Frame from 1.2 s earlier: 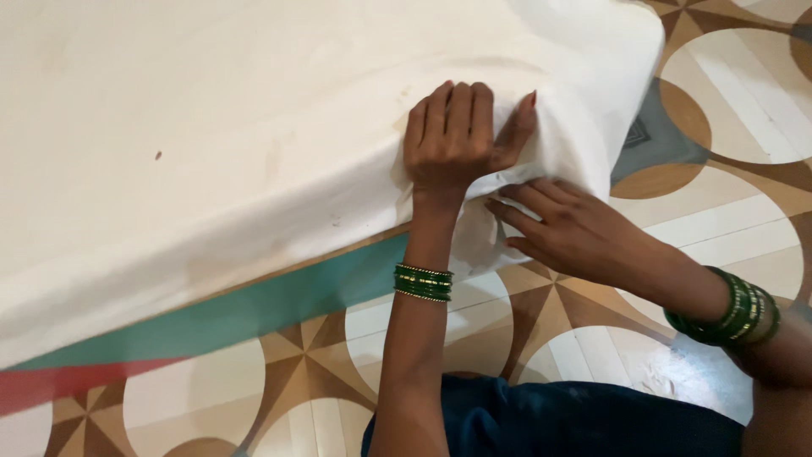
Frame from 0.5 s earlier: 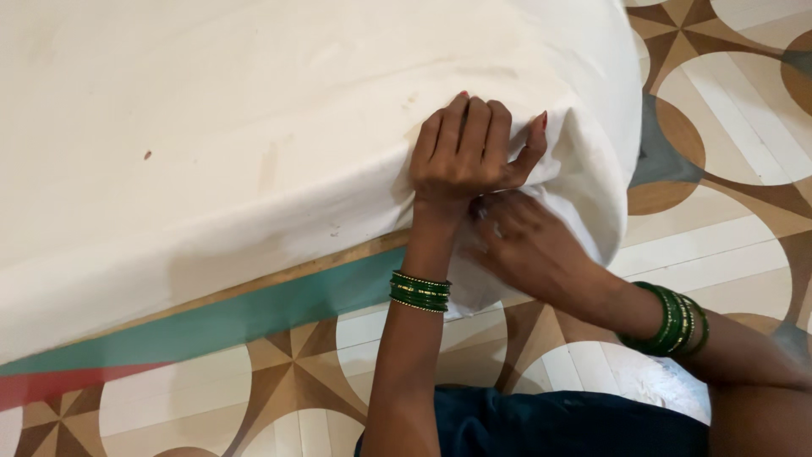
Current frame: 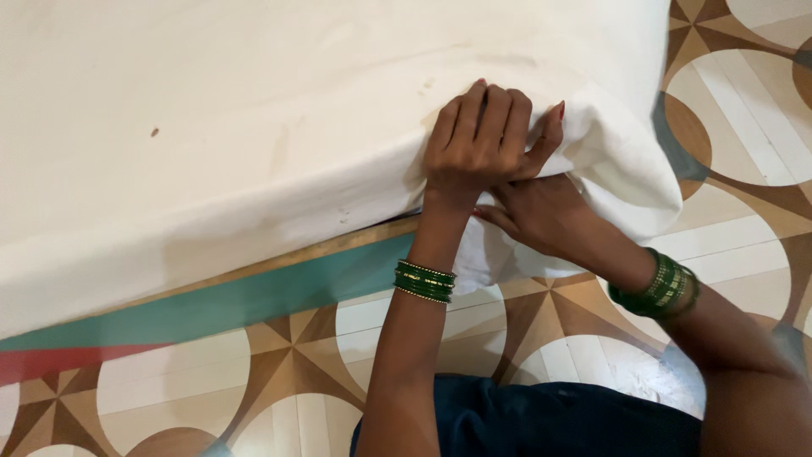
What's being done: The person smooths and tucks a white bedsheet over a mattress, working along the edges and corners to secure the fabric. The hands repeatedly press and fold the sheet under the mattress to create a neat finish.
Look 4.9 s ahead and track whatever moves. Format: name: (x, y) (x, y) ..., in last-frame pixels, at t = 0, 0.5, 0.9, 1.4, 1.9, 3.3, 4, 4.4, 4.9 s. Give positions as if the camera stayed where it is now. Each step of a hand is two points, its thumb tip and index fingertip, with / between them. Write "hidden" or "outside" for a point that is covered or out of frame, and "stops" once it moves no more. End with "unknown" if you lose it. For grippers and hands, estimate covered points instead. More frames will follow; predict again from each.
white bedsheet: (304, 121) (301, 131) (301, 136) (302, 137) (303, 142) (407, 122) (391, 138) (408, 134) (394, 128)
left hand: (556, 102)/(505, 101) (552, 98)/(504, 100) (551, 100)/(505, 101) (550, 103)/(503, 106) (546, 108)/(512, 98) (503, 142)/(481, 106) (375, 153)/(360, 141) (379, 170)/(352, 184) (326, 193)/(304, 203)
right hand: (480, 218)/(492, 189) (539, 203)/(518, 192) (531, 213)/(517, 187) (531, 189)/(540, 178) (571, 144)/(576, 140) (483, 128)/(484, 126) (410, 169)/(407, 131) (412, 206)/(404, 193) (408, 234)/(412, 222)

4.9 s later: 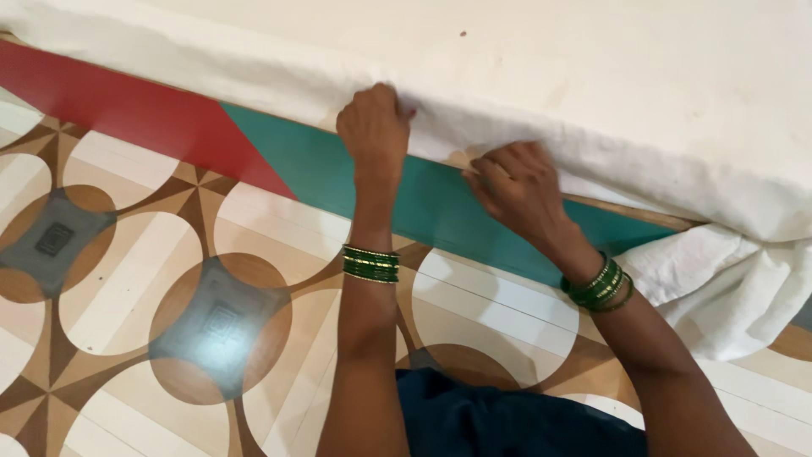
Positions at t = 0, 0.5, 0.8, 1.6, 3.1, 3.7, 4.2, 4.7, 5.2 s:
white bedsheet: (507, 76) (538, 16) (478, 6) outside (521, 94) (446, 73) (439, 60) (505, 66) (557, 81)
left hand: (416, 108)/(394, 107) (558, 56)/(544, 45) (549, 50)/(535, 63) (579, 11)/(562, 25) (589, 82)/(570, 72) (594, 122)/(567, 106) (593, 114)/(551, 112) (605, 125)/(572, 101) (582, 133)/(555, 114)
right hand: (470, 172)/(479, 162) (593, 84)/(614, 61) (563, 96)/(577, 75) (681, 82)/(691, 92) (572, 173)/(602, 131) (587, 192)/(591, 167) (595, 110)/(587, 102) (601, 116)/(574, 122) (565, 138)/(554, 134)

